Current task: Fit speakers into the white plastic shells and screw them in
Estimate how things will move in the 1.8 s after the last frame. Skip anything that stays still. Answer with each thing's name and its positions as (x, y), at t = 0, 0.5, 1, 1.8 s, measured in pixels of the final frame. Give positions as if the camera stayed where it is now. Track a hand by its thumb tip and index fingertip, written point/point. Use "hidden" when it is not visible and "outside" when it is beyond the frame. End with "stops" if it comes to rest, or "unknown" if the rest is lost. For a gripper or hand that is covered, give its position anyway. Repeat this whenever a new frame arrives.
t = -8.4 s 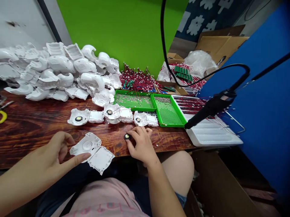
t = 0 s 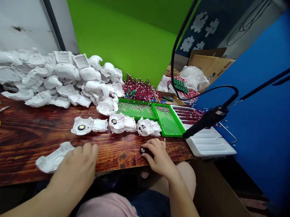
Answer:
white plastic shell: (57, 158) (92, 154) (90, 158) (87, 158)
small round black speaker with wires: (143, 150) (143, 151) (91, 158) (86, 159)
left hand: (92, 157)/(95, 158) (101, 155)/(91, 140) (95, 168)/(79, 145) (91, 168)/(87, 145)
right hand: (145, 153)/(142, 148) (143, 154)/(142, 150) (92, 163)/(93, 156) (87, 161)/(88, 162)

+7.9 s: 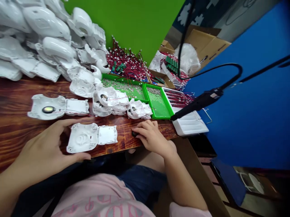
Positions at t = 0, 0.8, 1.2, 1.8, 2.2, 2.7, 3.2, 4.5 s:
white plastic shell: (91, 137) (79, 138) (82, 139) stops
small round black speaker with wires: (135, 133) (79, 139) stops
left hand: (86, 149)/(77, 120) (88, 151)/(83, 122) (87, 150)/(82, 123) (86, 151)/(81, 123) (86, 151)/(83, 122) (85, 151)/(82, 123) (84, 147)/(81, 122) (85, 151)/(83, 124)
right hand: (138, 134)/(132, 131) (80, 141)/(83, 139) (82, 141)/(83, 138) (81, 140)/(85, 142) (82, 141)/(83, 140) (83, 139)/(85, 140) (83, 138)/(85, 140) (82, 140)/(85, 140)

